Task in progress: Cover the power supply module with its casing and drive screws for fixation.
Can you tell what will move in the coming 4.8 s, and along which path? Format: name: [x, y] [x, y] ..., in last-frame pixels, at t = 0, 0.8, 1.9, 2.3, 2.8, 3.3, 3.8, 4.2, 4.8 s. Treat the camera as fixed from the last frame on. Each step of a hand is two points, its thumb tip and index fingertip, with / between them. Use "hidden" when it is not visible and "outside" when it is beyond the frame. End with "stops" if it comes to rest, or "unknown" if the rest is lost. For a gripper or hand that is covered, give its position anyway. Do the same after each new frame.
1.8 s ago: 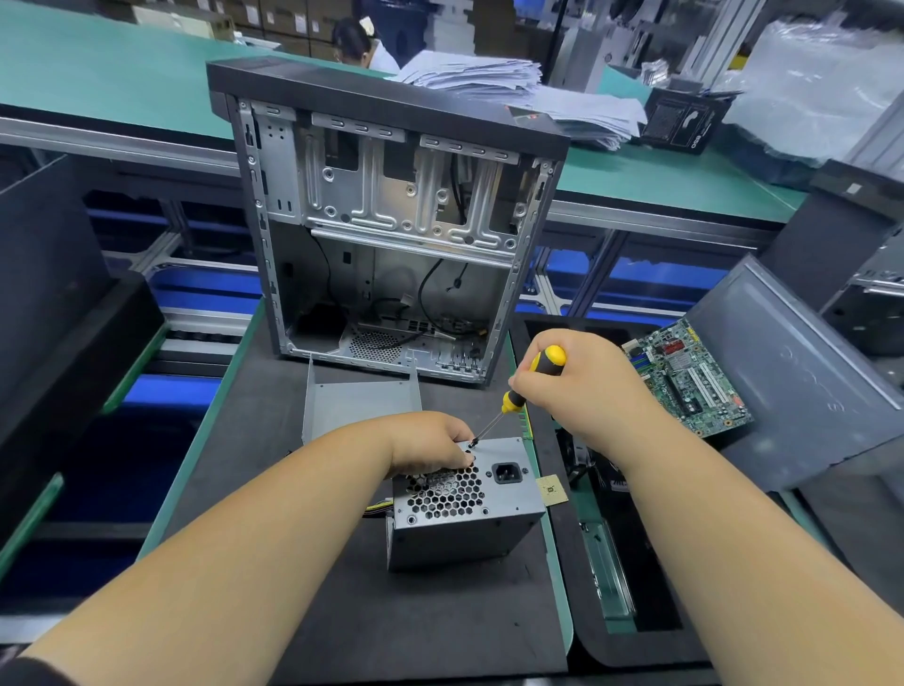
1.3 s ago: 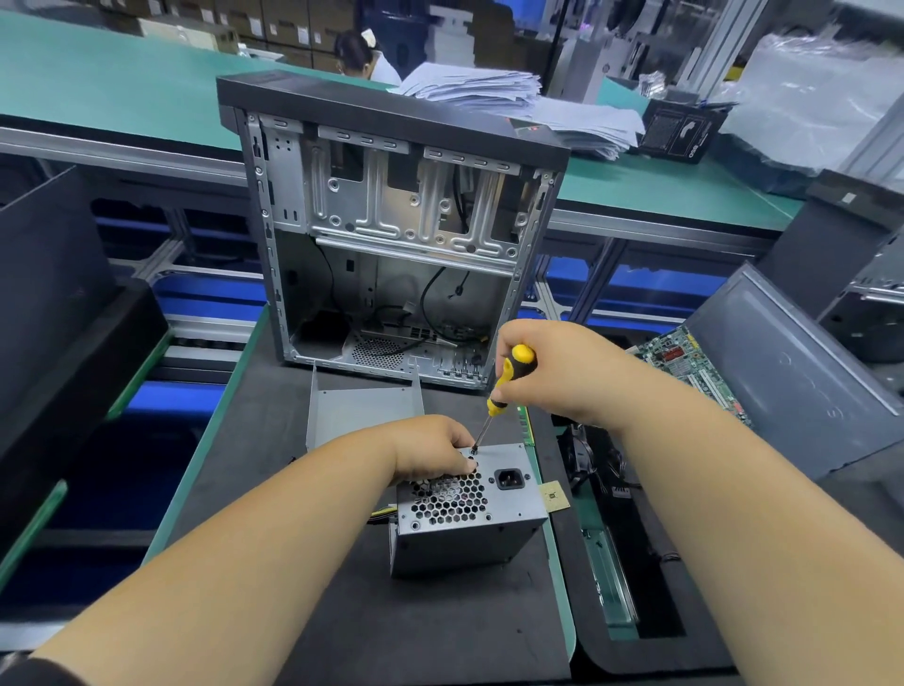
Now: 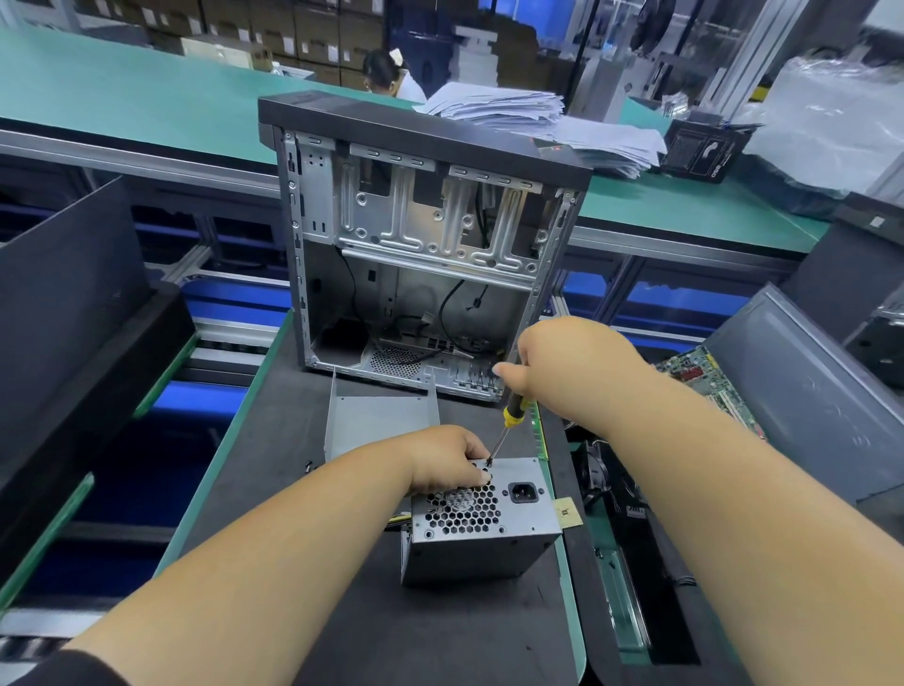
yellow and black screwdriver: [514, 412] [507, 411] [521, 430] [528, 437] [523, 439] [527, 447] [527, 447] [524, 452] [517, 447]
grey power supply module: [480, 522] [481, 525] [482, 535] [483, 541] stops
small black screw: [489, 461] [490, 463] [494, 474] [496, 484] [497, 488] stops
left hand: [480, 476]/[489, 487] [480, 475]/[485, 472] [486, 481]/[490, 480] [491, 489]/[495, 477] stops
right hand: [498, 361]/[547, 377] [508, 381]/[515, 374] [514, 381]/[547, 384] [533, 349]/[576, 398] [508, 371]/[564, 405] [507, 396]/[549, 409] [521, 430]/[538, 416] [517, 386]/[554, 412] [516, 412]/[539, 412]

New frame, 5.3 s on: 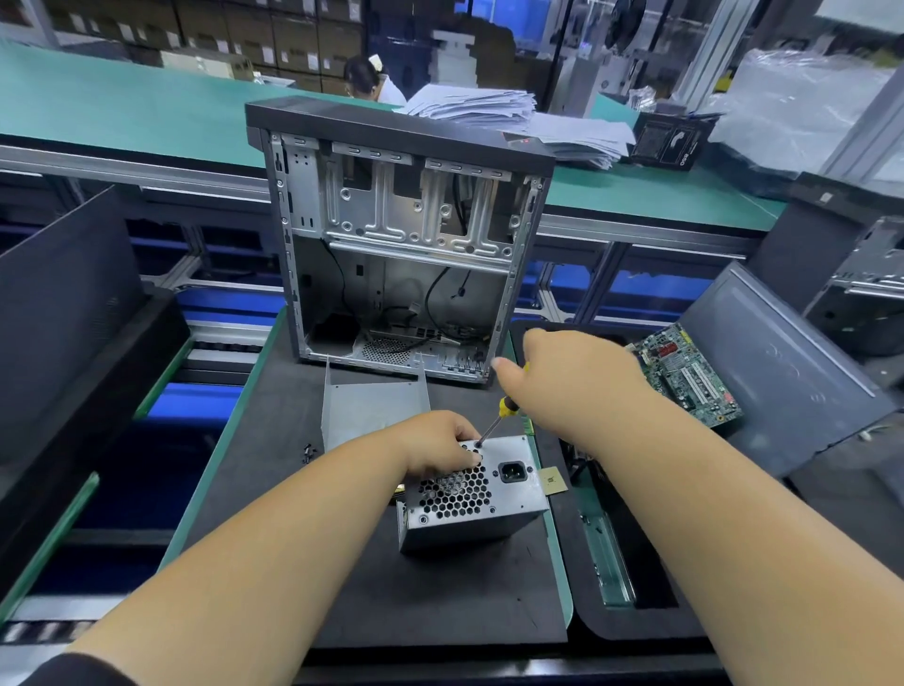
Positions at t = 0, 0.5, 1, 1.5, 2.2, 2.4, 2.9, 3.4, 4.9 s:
yellow and black screwdriver: [508, 405] [508, 405] [496, 397] [496, 396] [514, 366] [496, 351] [494, 334] [414, 341] [391, 325]
left hand: [479, 456]/[486, 457] [478, 458]/[482, 460] [474, 455]/[476, 460] [477, 453]/[482, 453] [466, 427]/[470, 433] [465, 426]/[466, 431] [467, 432]/[470, 438] [300, 389]/[315, 384] [292, 406]/[301, 403]
right hand: [501, 351]/[543, 370] [520, 353]/[543, 374] [487, 371]/[515, 362] [483, 360]/[521, 356] [519, 342]/[530, 354] [505, 326]/[514, 339] [507, 307]/[513, 324] [425, 318]/[430, 331] [399, 305]/[405, 315]

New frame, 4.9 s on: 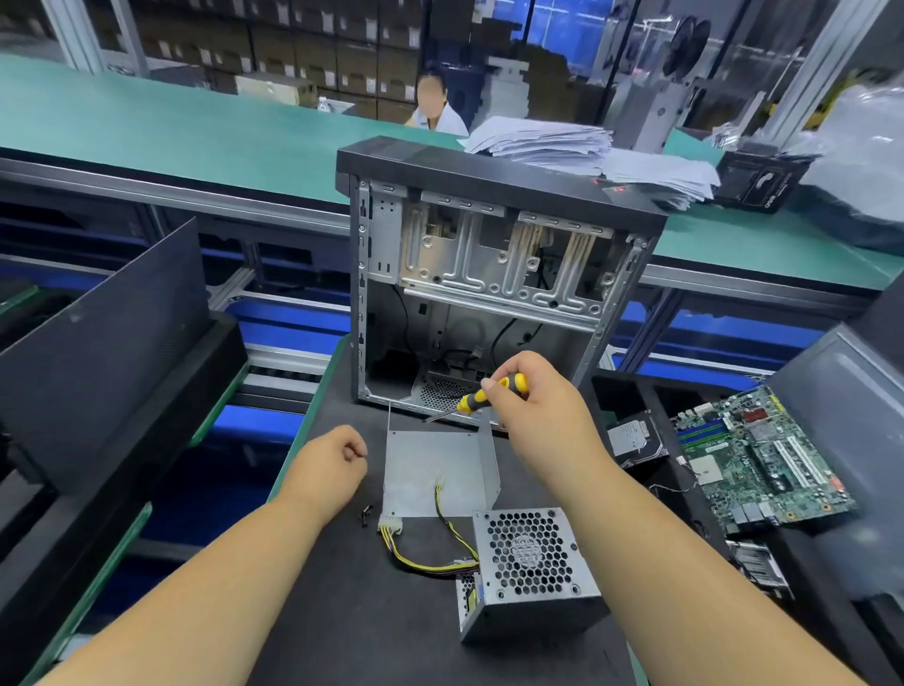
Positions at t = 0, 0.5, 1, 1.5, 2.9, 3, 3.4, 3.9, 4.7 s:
yellow and black screwdriver: [479, 399] [472, 391] [488, 397] [546, 416] [682, 555] [677, 555] [657, 558] [636, 558] [641, 562]
grey power supply module: [534, 576] [534, 576] [534, 576] [534, 576] [543, 581] [544, 582] [555, 595] stops
small black screw: hidden [402, 409] [416, 410] [469, 430] [627, 618] [626, 616] [602, 609] stops
left hand: [353, 461]/[363, 459] [397, 417]/[399, 414] [414, 414]/[419, 409] [454, 432]/[467, 428] [499, 545]/[476, 555] [498, 545]/[475, 543] [559, 599]/[594, 589] [584, 600]/[587, 591] [581, 595]/[592, 595]
right hand: [489, 377]/[495, 389] [494, 366]/[495, 381] [511, 372]/[511, 386] [580, 401]/[572, 403] [701, 514]/[711, 528] [696, 515]/[702, 527] [669, 522]/[675, 524] [603, 516]/[653, 504] [628, 506]/[654, 497]

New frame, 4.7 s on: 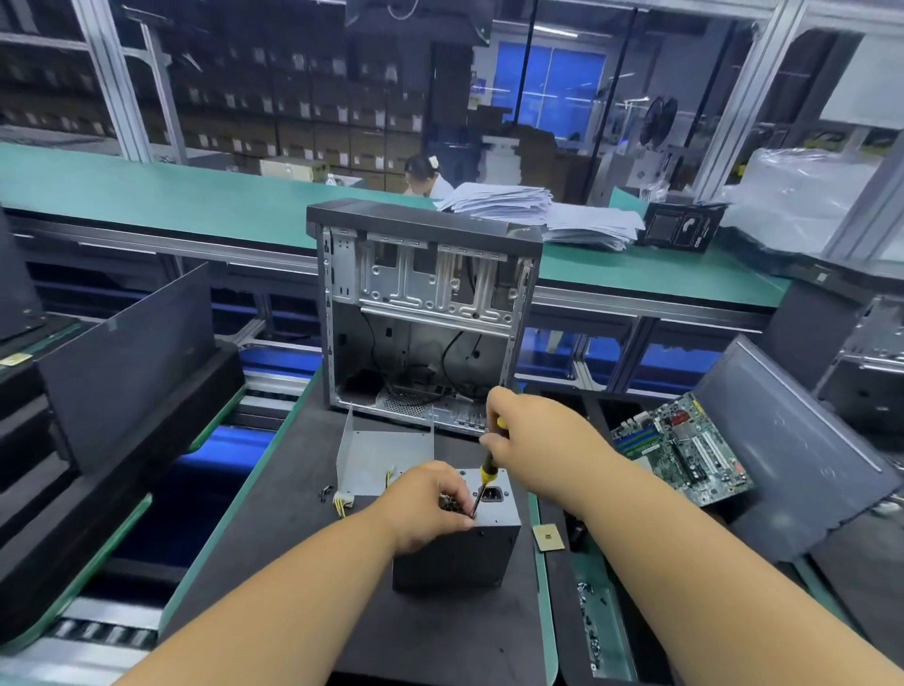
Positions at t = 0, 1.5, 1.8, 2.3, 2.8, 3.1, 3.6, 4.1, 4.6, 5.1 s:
left hand: [473, 523]/[474, 515] [412, 485]/[393, 505] [415, 486]/[400, 505] [419, 484]/[398, 507] [416, 487]/[401, 505] [416, 486]/[404, 505] [416, 485]/[400, 508] stops
right hand: [480, 430]/[498, 423] [482, 423]/[502, 434] [478, 419]/[500, 423] [479, 428]/[499, 445] [479, 429]/[477, 416] [486, 429]/[479, 420] [475, 432]/[476, 429] [475, 430]/[487, 438] [479, 435]/[486, 431] [477, 453]/[469, 428]

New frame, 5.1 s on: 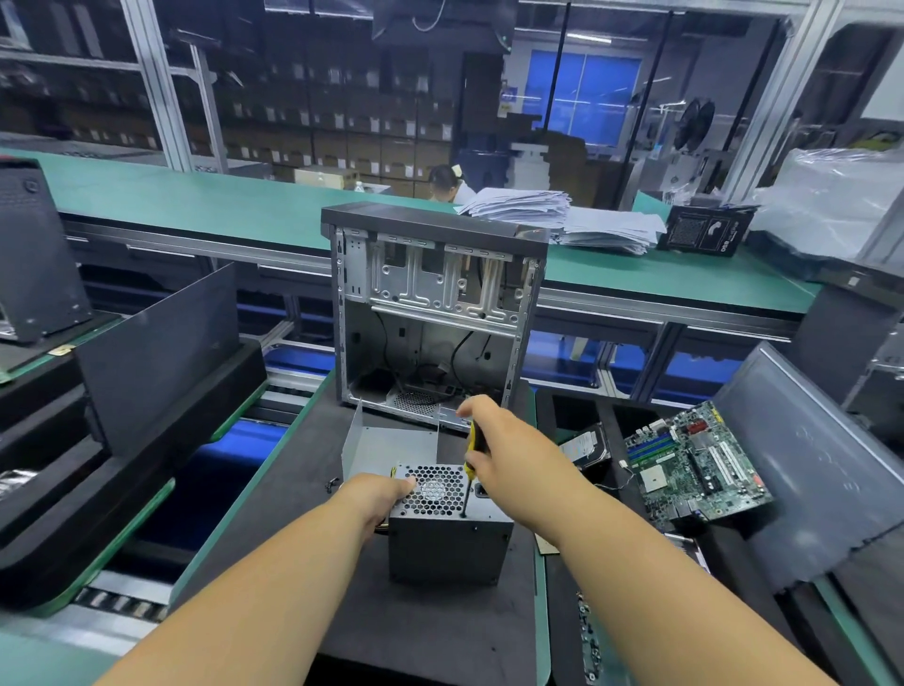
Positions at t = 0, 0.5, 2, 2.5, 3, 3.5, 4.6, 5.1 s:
yellow and black screwdriver: [470, 467] [469, 468] [481, 472] [443, 394] [385, 388] [368, 386] stops
left hand: [415, 478]/[396, 495] [415, 478]/[397, 496] [414, 479]/[401, 503] [348, 453]/[352, 449] [319, 482]/[328, 475] [320, 482]/[322, 479] [338, 486]/[327, 479] [336, 476]/[331, 476]
right hand: [467, 446]/[461, 422] [470, 451]/[468, 423] [483, 447]/[479, 431] [448, 385]/[457, 374] [391, 378]/[400, 370] [374, 379]/[379, 372] stops

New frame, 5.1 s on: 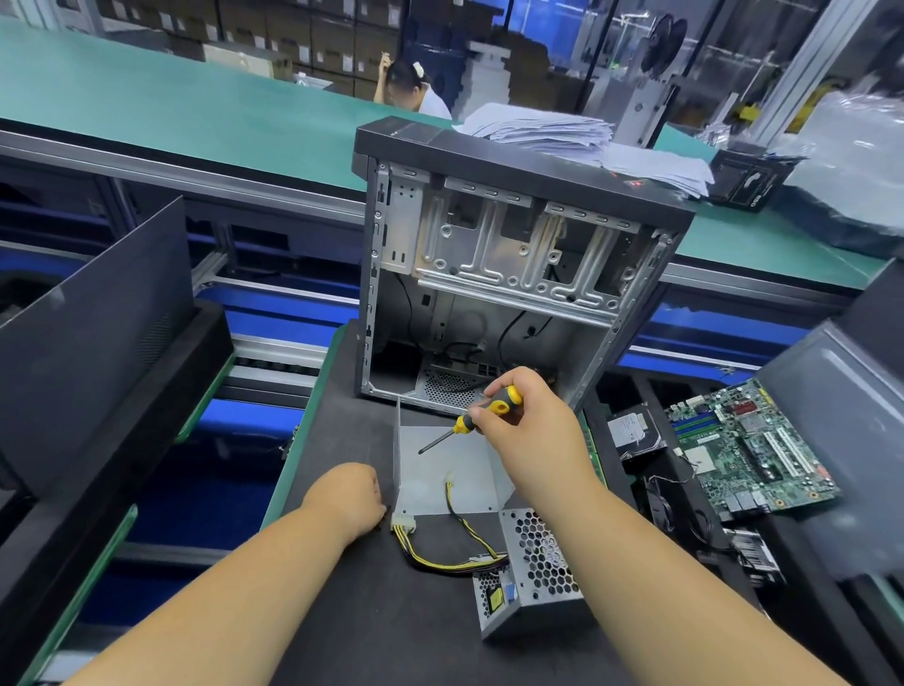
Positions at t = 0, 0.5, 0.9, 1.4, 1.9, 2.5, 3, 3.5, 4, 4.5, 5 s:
yellow and black screwdriver: [472, 419] [478, 415] [479, 415] [488, 410] [471, 378] [549, 388] [676, 416] [734, 429] [633, 444] [573, 460] [555, 466]
grey power supply module: [538, 576] [538, 576] [538, 576] [538, 576] [538, 576] [538, 576] [538, 576] [538, 576] [538, 576] [556, 569] [561, 568]
small black screw: hidden hidden hidden hidden [390, 405] [450, 407] [542, 427] [637, 468] [589, 503] [526, 516] [530, 522]
left hand: [378, 501]/[372, 500] [366, 492]/[369, 484] [375, 496]/[372, 495] [357, 475]/[360, 486] [378, 402]/[385, 405] [447, 406]/[452, 409] [540, 424]/[540, 425] [597, 460]/[606, 464] [494, 507]/[502, 497] [498, 513]/[511, 516] [497, 520]/[517, 523]
right hand: [476, 404]/[487, 398] [482, 402]/[496, 392] [483, 400]/[496, 390] [493, 395]/[506, 387] [482, 363]/[497, 354] [553, 373]/[574, 364] [690, 413]/[706, 393] [740, 398]/[780, 377] [633, 420]/[656, 394] [566, 436]/[576, 407] [563, 446]/[543, 438]

